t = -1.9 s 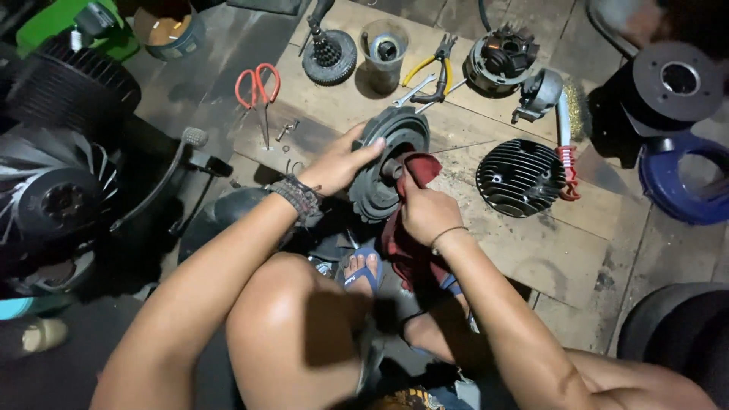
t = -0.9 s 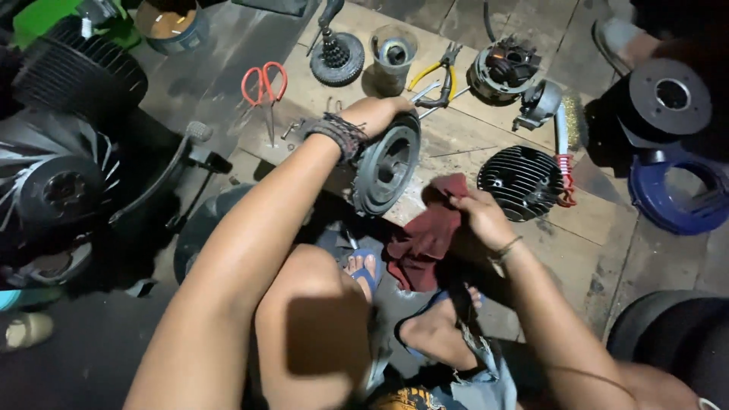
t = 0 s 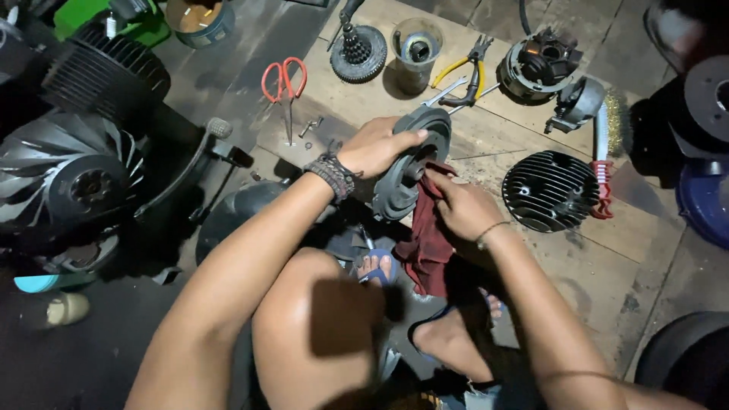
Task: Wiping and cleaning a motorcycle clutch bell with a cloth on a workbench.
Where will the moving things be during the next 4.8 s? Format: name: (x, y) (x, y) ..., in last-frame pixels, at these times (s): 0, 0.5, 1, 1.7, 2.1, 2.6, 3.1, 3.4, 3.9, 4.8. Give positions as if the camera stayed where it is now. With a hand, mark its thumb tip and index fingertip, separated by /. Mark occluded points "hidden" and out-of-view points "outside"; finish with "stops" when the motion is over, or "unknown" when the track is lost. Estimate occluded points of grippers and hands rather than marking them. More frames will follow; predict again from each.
round gray metal clutch bell: (412, 163) (410, 160) (395, 184) (413, 163) (410, 162) (406, 159) (415, 163) (415, 162) (405, 156) (380, 153)
dark red cloth: (427, 237) (441, 223) (401, 239) (440, 228) (416, 232) (435, 225) (418, 236) (434, 251) (434, 239) (393, 207)
left hand: (431, 135)/(424, 136) (415, 151)/(408, 134) (408, 145)/(392, 144) (437, 116)/(429, 121) (415, 121)/(415, 124) (402, 111)/(404, 117) (427, 118)/(421, 133) (426, 115)/(419, 125) (404, 107)/(403, 112) (365, 109)/(368, 109)
right hand: (442, 204)/(427, 174) (456, 177)/(451, 165) (402, 235)/(384, 205) (471, 200)/(479, 177) (422, 209)/(404, 181) (471, 201)/(471, 184) (427, 226)/(431, 181) (457, 221)/(446, 207) (452, 219)/(453, 233) (379, 157)/(399, 163)

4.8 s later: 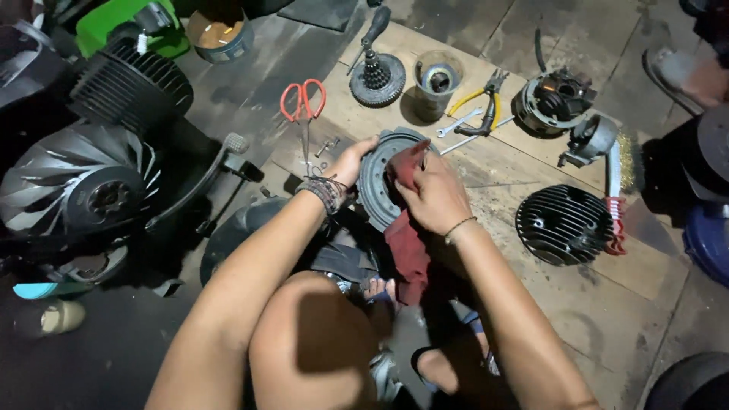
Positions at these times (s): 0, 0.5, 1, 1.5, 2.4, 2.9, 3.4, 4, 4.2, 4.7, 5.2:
round gray metal clutch bell: (396, 180) (408, 181) (409, 186) (411, 189) (407, 191) stops
dark red cloth: (407, 233) (410, 244) (413, 245) (430, 232) (422, 257) (432, 247) (422, 252) (426, 254) (417, 255) (420, 264) (421, 265)
left hand: (386, 137)/(386, 137) (395, 135)/(394, 137) (395, 138)/(396, 142) (397, 145)/(399, 145) (383, 147)/(386, 146) (387, 144)/(388, 143) (391, 147)/(396, 148) (389, 146)/(395, 146) (383, 149)/(390, 149) (375, 156)/(386, 155) (378, 158)/(390, 163)
right hand: (395, 184)/(414, 190) (415, 185)/(421, 182) (406, 201)/(405, 191) (399, 187)/(423, 184) (410, 206)/(421, 213) (438, 201)/(440, 204) (440, 217)/(437, 213) (428, 182)/(430, 175) (408, 209)/(413, 181) (403, 242)/(395, 227) (420, 243)/(409, 223)

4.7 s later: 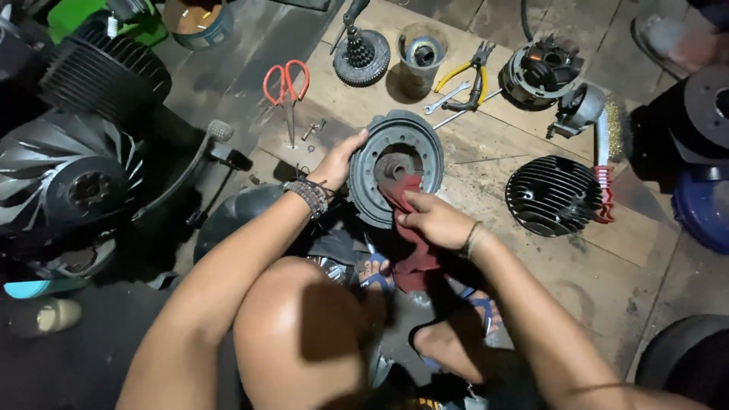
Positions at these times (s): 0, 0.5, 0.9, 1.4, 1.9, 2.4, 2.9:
right hand: (394, 218)/(387, 204) (412, 219)/(401, 200) (413, 218)/(400, 193) (407, 220)/(389, 199) (408, 214)/(391, 188) (402, 209)/(392, 196) (405, 203)/(397, 178)

